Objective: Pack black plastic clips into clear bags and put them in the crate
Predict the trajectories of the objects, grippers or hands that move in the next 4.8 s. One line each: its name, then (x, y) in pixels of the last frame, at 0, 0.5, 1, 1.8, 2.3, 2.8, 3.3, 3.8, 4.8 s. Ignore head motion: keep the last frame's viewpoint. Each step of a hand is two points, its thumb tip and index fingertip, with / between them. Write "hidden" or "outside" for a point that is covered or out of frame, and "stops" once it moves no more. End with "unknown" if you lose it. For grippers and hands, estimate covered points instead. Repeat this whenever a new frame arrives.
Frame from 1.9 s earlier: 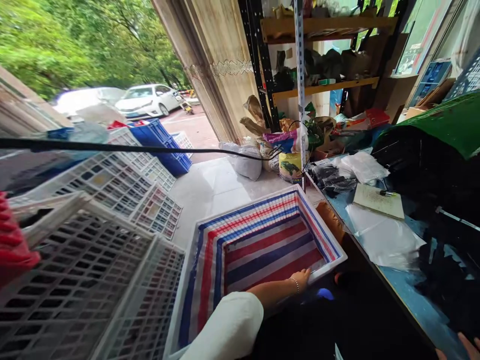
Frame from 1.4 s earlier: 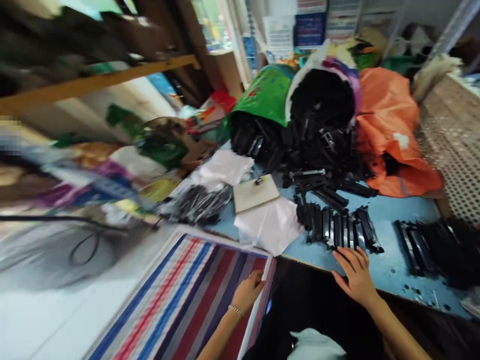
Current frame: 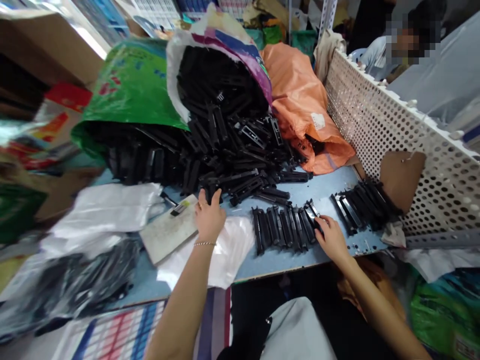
small bunch of black plastic clips: (261, 230) (261, 230) (261, 230) (270, 228) (270, 233) (273, 228) (254, 247) (268, 235) (209, 246)
small bunch of black plastic clips: (275, 227) (275, 227) (275, 225) (284, 232) stops
small bunch of black plastic clips: (287, 227) (287, 227) (289, 226) (299, 232) stops
small bunch of black plastic clips: (301, 226) (301, 226) (308, 226) (310, 228) stops
small bunch of black plastic clips: (313, 219) (313, 219) (321, 215) (322, 218) stops
left hand: (221, 208)/(219, 190) (238, 218)/(229, 200) (295, 255)/(297, 236) (274, 240)/(276, 229) (283, 189)/(283, 178) (275, 242)/(259, 221) (251, 264)/(249, 242) (220, 261)/(210, 256) (201, 266)/(200, 268)
right hand: (318, 228)/(315, 218) (306, 235)/(310, 219) (319, 232)/(318, 219) (321, 233)/(320, 220) (320, 234)/(320, 220) (288, 247)/(281, 238) (257, 272)/(253, 258) (267, 261)/(265, 257) (208, 265)/(207, 263)

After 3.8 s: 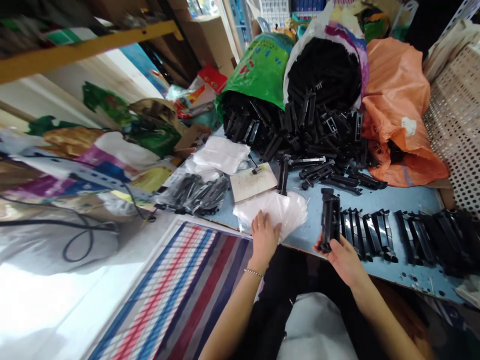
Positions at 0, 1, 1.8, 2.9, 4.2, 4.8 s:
small bunch of black plastic clips: (330, 220) (281, 206) (292, 207) (298, 228) (229, 282) (249, 275)
small bunch of black plastic clips: (347, 230) (347, 230) (347, 230) (347, 230) (333, 225) (323, 225)
clear plastic bag: hidden (265, 226) (270, 223) (277, 220) (228, 292) (249, 277)
left hand: (278, 223)/(272, 216) (268, 219)/(266, 221) (263, 222)/(271, 220) (268, 219)/(275, 208) (229, 287)/(231, 286) (265, 226)/(267, 223)
right hand: (331, 240)/(324, 237) (283, 219)/(277, 218) (294, 215)/(288, 215) (309, 236)/(294, 239) (326, 225)/(331, 214) (326, 240)/(317, 240)

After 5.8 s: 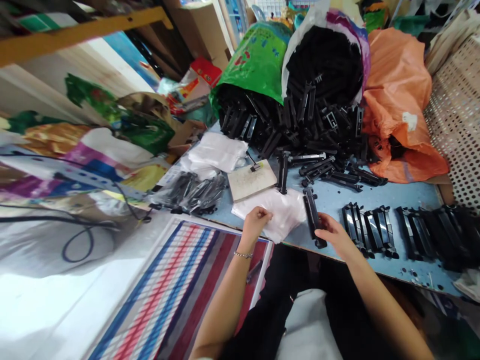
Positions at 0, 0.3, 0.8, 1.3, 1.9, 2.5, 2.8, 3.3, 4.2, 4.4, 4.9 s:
small bunch of black plastic clips: (313, 217) (284, 205) (285, 224) (295, 232) (280, 222) hidden hidden hidden hidden hidden hidden
small bunch of black plastic clips: (354, 228) (354, 228) (354, 228) (354, 228) (354, 228) (332, 221) (332, 223) (330, 219) (316, 235) (314, 227) (252, 284)
small bunch of black plastic clips: (372, 231) (372, 231) (372, 231) (372, 231) (372, 231) (372, 231) (372, 231) (372, 231) (372, 231) (372, 231) (367, 221)
clear plastic bag: hidden hidden hidden hidden hidden hidden (275, 221) (281, 220) (297, 208) (310, 218) (259, 270)
left hand: (272, 214)/(267, 216) (268, 213)/(266, 214) (263, 216)/(268, 199) (263, 221)/(270, 198) (278, 247)/(286, 235) unknown
right hand: (316, 231)/(314, 215) (288, 215)/(286, 211) (293, 227)/(281, 232) (308, 234)/(293, 240) (288, 249)/(283, 232) (339, 232)/(330, 219) (343, 230)/(332, 227) (331, 233)/(329, 227) (330, 242)/(313, 247) (322, 233)/(315, 236) (361, 232)/(366, 220)

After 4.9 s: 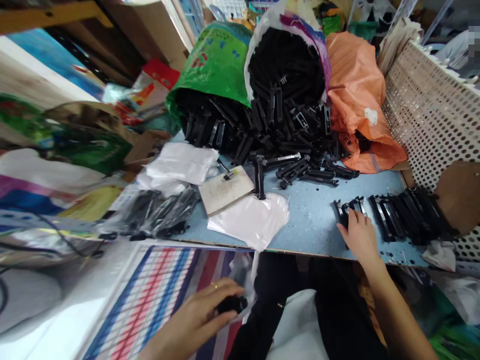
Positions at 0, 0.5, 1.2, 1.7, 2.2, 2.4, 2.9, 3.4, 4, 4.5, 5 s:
small bunch of black plastic clips: (233, 302) (238, 290) hidden hidden hidden hidden hidden hidden hidden hidden hidden
small bunch of black plastic clips: (343, 214) (329, 223) (259, 207) (261, 203) (270, 228) (266, 223) (224, 298) (235, 298) hidden hidden hidden
small bunch of black plastic clips: (360, 208) (360, 208) (360, 208) (360, 208) (360, 208) (360, 208) (360, 208) (332, 227) (316, 215) (288, 227) (264, 230)
clear plastic bag: hidden hidden (254, 232) (255, 230) (254, 218) (260, 218) (231, 284) (235, 298) hidden hidden hidden
clear plastic bag: hidden hidden hidden hidden hidden hidden hidden hidden (263, 227) (270, 221) (275, 215)
left hand: (237, 306)/(248, 290) (255, 278)/(251, 282) (253, 219)/(243, 218) (246, 221)/(248, 219) (242, 219)/(248, 203) (250, 236)/(260, 215) (232, 294)/(241, 283) unknown
right hand: (340, 226)/(344, 213) (337, 235)/(343, 227) (268, 211)/(259, 212) (269, 209)/(262, 210) (282, 225)/(267, 240) (271, 220)/(263, 234) (333, 225)/(334, 212) (349, 226)/(335, 225) (327, 230)/(328, 227) (307, 233)/(304, 241) (284, 236)/(283, 237)

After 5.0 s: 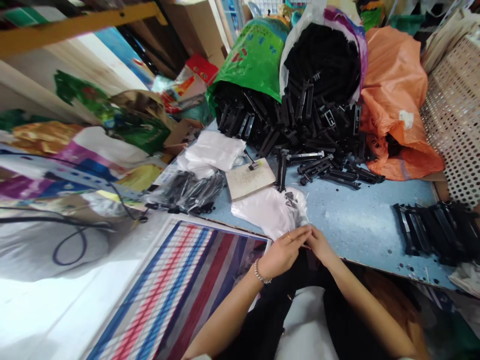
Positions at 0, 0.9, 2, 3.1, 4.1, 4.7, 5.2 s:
small bunch of black plastic clips: (297, 218) (243, 254) hidden hidden hidden hidden hidden
clear plastic bag: (295, 208) (244, 257) hidden hidden hidden hidden hidden
pile of bagged black clips: (191, 190) (191, 190) (190, 199) (233, 266) (264, 250) stops
stack of black plastic clips: hidden hidden hidden hidden (339, 225) (332, 216) (325, 216)
left hand: (296, 246)/(314, 232) (249, 254)/(245, 255) (187, 195)/(200, 201) (241, 252)/(244, 255) (350, 226)/(343, 224) (339, 210)/(334, 213) (333, 206)/(328, 214)
right hand: (301, 230)/(300, 231) (311, 232)/(309, 227) (195, 208)/(204, 201) (259, 280)/(253, 274) (355, 217)/(352, 207) (333, 244)/(333, 239) (330, 239)/(331, 236)

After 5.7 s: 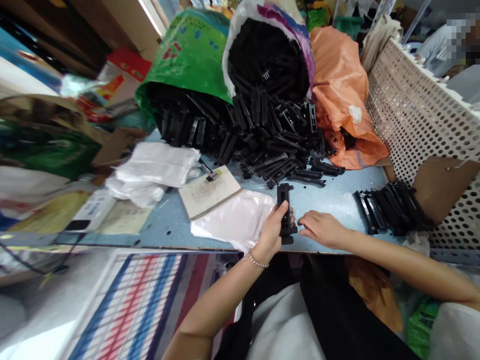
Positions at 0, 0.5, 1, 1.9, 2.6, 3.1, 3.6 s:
stack of black plastic clips: (284, 213) (286, 212) (283, 214) (292, 225) (298, 202) (297, 213) (280, 223)
right hand: (297, 235)/(300, 230) (296, 230)/(302, 252) (293, 232)/(296, 252) (293, 244)/(303, 245) (301, 207)/(301, 197) (308, 195)/(309, 205) (319, 178)/(318, 173)

